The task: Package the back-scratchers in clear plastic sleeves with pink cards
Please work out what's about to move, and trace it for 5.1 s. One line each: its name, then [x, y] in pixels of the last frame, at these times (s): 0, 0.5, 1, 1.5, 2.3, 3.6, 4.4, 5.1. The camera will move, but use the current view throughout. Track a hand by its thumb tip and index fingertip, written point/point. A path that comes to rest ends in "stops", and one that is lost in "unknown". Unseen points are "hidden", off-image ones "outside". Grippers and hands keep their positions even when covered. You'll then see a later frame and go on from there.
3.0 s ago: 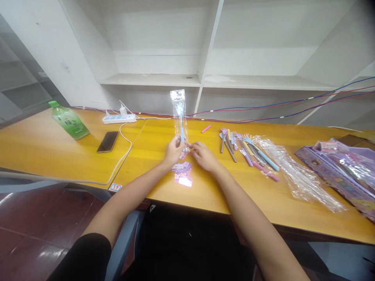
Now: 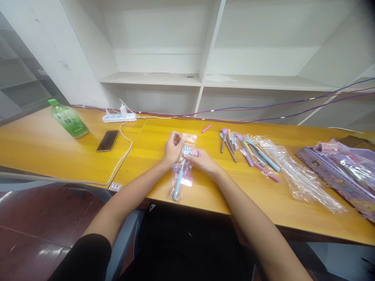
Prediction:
pink card: [194, 153] [195, 153] [195, 154] [200, 150] [207, 138] [197, 139] [201, 138] [193, 143]
left hand: [186, 138]/[180, 140] [188, 144]/[189, 132] [186, 145]/[193, 138] [188, 147]/[191, 133] [193, 154]/[197, 138] [186, 143]/[195, 139] stops
right hand: [183, 156]/[187, 160] [183, 156]/[187, 160] [182, 157]/[187, 160] [199, 140]/[200, 145] [205, 136]/[204, 137] [198, 140]/[201, 136] [202, 138]/[206, 138] [197, 142]/[198, 143]

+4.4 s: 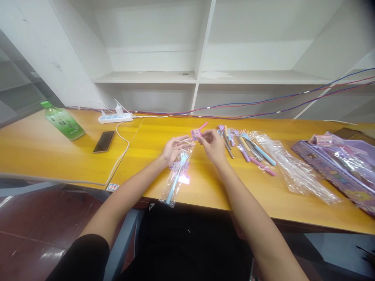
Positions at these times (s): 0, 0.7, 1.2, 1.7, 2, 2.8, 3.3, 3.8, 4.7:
blue back-scratcher in clear sleeve: [178, 174] [178, 174] [177, 175] [177, 176] [179, 181] [183, 174] [183, 175] [183, 175] [184, 163]
pink card: [196, 135] [189, 141] [186, 146] [186, 148] [188, 153] [187, 144] [188, 144] [188, 145] [178, 135]
left hand: [180, 140]/[189, 137] [180, 140]/[189, 137] [181, 141]/[188, 137] [184, 142]/[188, 135] [189, 146]/[190, 137] [189, 145]/[189, 144] [189, 144]/[184, 145] [189, 144]/[187, 146] [180, 138]/[178, 136]
right hand: [197, 136]/[202, 136] [193, 140]/[194, 140] [192, 142]/[190, 143] [191, 141]/[194, 134] [189, 142]/[191, 139] [190, 143]/[190, 146] [187, 144]/[197, 149] [187, 144]/[196, 151] [184, 162]/[194, 167]

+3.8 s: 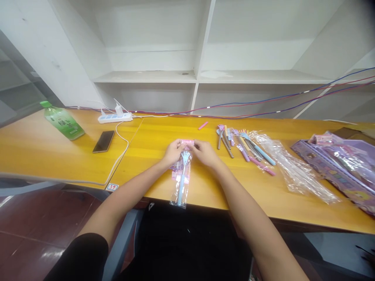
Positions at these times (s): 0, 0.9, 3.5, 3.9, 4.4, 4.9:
blue back-scratcher in clear sleeve: [183, 175] [181, 163] [352, 160] stops
pink card: [187, 144] [178, 135] hidden hidden hidden hidden
blue telescopic back-scratcher: [258, 149] [258, 149] [294, 124] [267, 143] [265, 159] [244, 119]
left hand: [188, 144]/[186, 145] [180, 138]/[178, 136] [194, 156]/[197, 159] [194, 157]/[197, 160] [194, 158]/[197, 162] [191, 150]/[192, 146]
right hand: [187, 144]/[195, 151] [184, 162]/[193, 166] [281, 130]/[276, 121] [262, 146]/[262, 148] [249, 153]/[259, 155] [229, 123]/[235, 126]

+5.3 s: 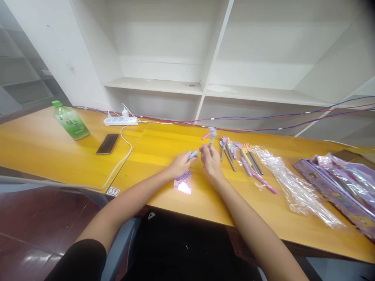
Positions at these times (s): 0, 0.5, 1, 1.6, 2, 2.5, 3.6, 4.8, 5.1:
blue telescopic back-scratcher: [202, 148] [214, 150] [210, 150] [209, 148] [203, 150] [200, 152] [198, 152] [191, 154] [191, 156]
left hand: [196, 158]/[196, 158] [195, 158]/[199, 155] [194, 154]/[196, 153] [190, 152]/[194, 149] [187, 152]/[191, 149] [181, 147]/[183, 149] [180, 148]/[182, 148] [186, 160]/[184, 160] [186, 158]/[183, 159]
right hand: [203, 147]/[201, 151] [228, 140]/[219, 147] [219, 143]/[218, 147] [227, 141]/[218, 145] [232, 140]/[229, 145] [222, 143]/[221, 147] [215, 147]/[214, 150] [201, 152]/[201, 155] [195, 158]/[199, 160]

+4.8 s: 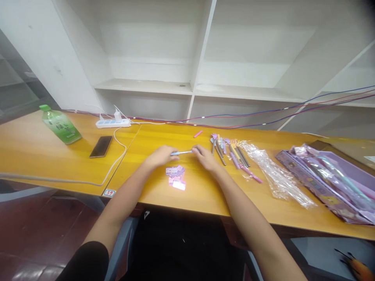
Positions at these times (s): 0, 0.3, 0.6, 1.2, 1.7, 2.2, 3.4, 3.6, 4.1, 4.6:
blue telescopic back-scratcher: [184, 152] [183, 154] [185, 162] [194, 169] [195, 164] [187, 156] [196, 167] [198, 167] [198, 162] [176, 176]
left hand: [179, 158]/[177, 158] [179, 156]/[177, 157] [173, 161]/[171, 161] [139, 160]/[139, 161] [140, 159]/[140, 160] [178, 158]/[176, 158] [135, 161]/[137, 161] [135, 164]/[133, 163] [140, 158]/[138, 159] [176, 180]/[179, 175]
right hand: [192, 149]/[193, 152] [188, 156]/[191, 157] [197, 163]/[200, 167] [261, 182]/[270, 186] [260, 175]/[261, 181] [198, 158]/[199, 163] [275, 177]/[267, 170] [278, 177]/[276, 177] [281, 174]/[277, 176] [196, 181]/[194, 182]

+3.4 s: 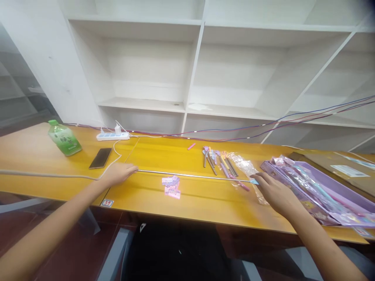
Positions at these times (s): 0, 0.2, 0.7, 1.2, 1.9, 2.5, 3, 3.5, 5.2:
blue telescopic back-scratcher: [190, 176] [193, 176] [192, 172] [172, 185] [178, 187] [188, 177] [200, 185] [201, 185] [161, 149]
left hand: [134, 171]/[136, 171] [135, 173]/[133, 173] [140, 168]/[137, 169] [173, 188]/[175, 184] [179, 191]/[177, 186] [150, 177]/[149, 178] [144, 182]/[140, 182] [146, 178]/[141, 179] [159, 156]/[163, 148]
right hand: [260, 184]/[252, 178] [262, 184]/[262, 184] [264, 181]/[263, 183] [191, 189]/[189, 191] [201, 189]/[198, 190] [240, 185]/[237, 184] [271, 192]/[267, 191] [266, 190]/[266, 192] [220, 164]/[229, 163]

